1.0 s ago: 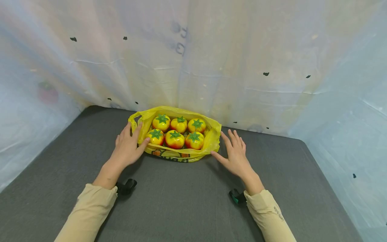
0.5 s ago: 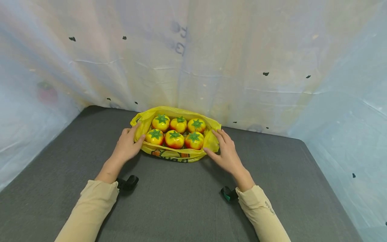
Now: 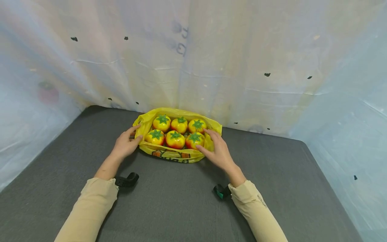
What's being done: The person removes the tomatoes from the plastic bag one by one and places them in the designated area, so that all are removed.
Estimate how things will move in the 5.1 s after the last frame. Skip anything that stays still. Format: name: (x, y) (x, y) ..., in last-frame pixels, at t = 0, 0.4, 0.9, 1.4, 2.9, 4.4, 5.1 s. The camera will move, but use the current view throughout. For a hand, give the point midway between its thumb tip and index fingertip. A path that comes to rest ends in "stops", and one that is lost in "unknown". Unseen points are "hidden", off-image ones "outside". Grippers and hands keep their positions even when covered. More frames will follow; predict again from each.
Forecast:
yellow-red tomato: (195, 141) (195, 141) (195, 141) (194, 141) (197, 138) (227, 133) (235, 134)
right hand: (198, 138) (193, 137) (192, 138) (192, 139) (197, 136) (227, 132) (235, 133)

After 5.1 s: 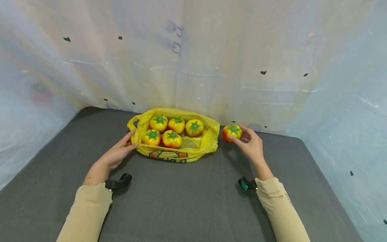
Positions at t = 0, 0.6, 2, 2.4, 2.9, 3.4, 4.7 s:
right hand: (232, 131) (231, 132) (228, 121) (218, 120) (204, 121) (195, 124) (193, 126)

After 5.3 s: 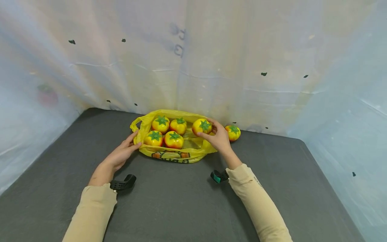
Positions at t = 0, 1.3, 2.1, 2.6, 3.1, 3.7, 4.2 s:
yellow-red tomato: (202, 128) (225, 134) (241, 142) (250, 143) (252, 141) (253, 137) (253, 137)
right hand: (200, 126) (223, 133) (240, 141) (249, 141) (252, 140) (253, 136) (256, 134)

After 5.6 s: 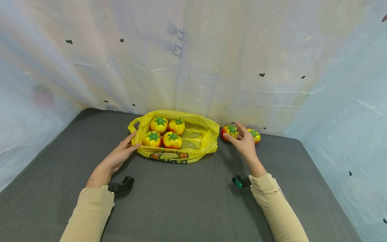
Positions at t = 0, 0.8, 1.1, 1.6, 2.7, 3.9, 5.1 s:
yellow-red tomato: (172, 141) (172, 141) (172, 141) (172, 141) (172, 141) (172, 140) (181, 135)
right hand: (228, 128) (210, 129) (202, 129) (191, 131) (176, 134) (169, 139) (178, 132)

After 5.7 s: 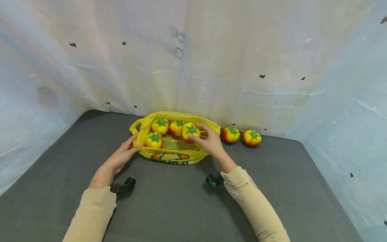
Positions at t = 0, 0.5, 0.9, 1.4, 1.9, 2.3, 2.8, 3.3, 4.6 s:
yellow-red tomato: (190, 132) (200, 132) (209, 130) (221, 130) (234, 130) (243, 130) (251, 130) (259, 131) (272, 137)
right hand: (189, 131) (198, 130) (207, 128) (220, 128) (234, 128) (242, 129) (252, 127) (261, 128) (275, 134)

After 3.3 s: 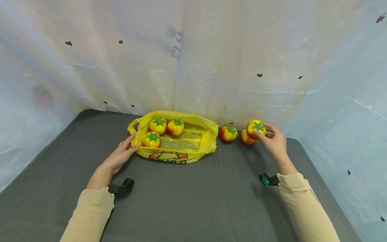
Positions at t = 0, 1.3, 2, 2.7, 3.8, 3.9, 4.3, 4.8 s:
yellow-red tomato: (256, 130) (269, 136) (271, 142) stops
right hand: (258, 126) (272, 133) (274, 140) (274, 137) (278, 136) (277, 135) (269, 129) (250, 128)

